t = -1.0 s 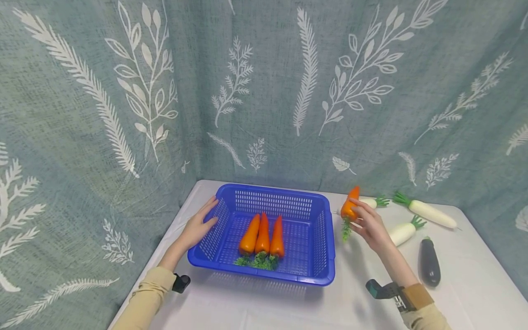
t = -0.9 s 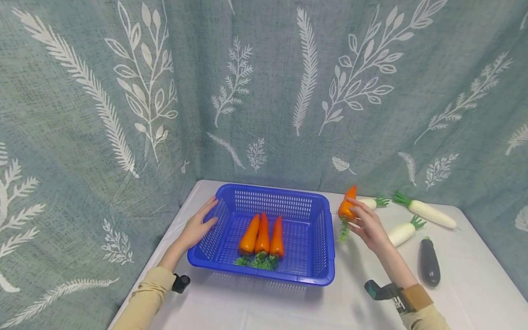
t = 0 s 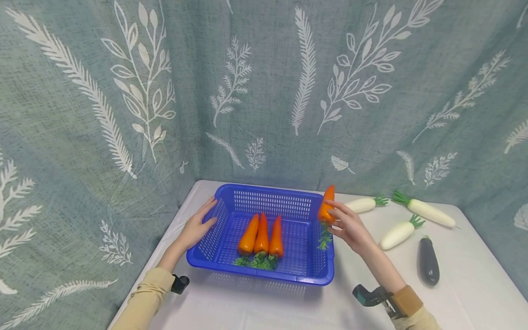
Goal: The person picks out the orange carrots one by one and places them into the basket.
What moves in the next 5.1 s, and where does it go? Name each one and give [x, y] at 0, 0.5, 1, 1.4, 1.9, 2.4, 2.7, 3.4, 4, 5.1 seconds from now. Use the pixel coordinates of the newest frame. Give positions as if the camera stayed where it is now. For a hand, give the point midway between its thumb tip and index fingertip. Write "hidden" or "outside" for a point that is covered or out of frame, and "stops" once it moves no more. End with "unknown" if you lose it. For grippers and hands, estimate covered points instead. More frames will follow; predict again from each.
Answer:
orange carrot with green leaves: [327, 207] [315, 210] [306, 214] [300, 219] [294, 224] [291, 230] [290, 232] [290, 235] [292, 239] [292, 240]
right hand: [316, 204] [304, 209] [294, 212] [289, 215] [282, 220] [279, 225] [278, 227] [275, 232] [277, 238] [278, 243]

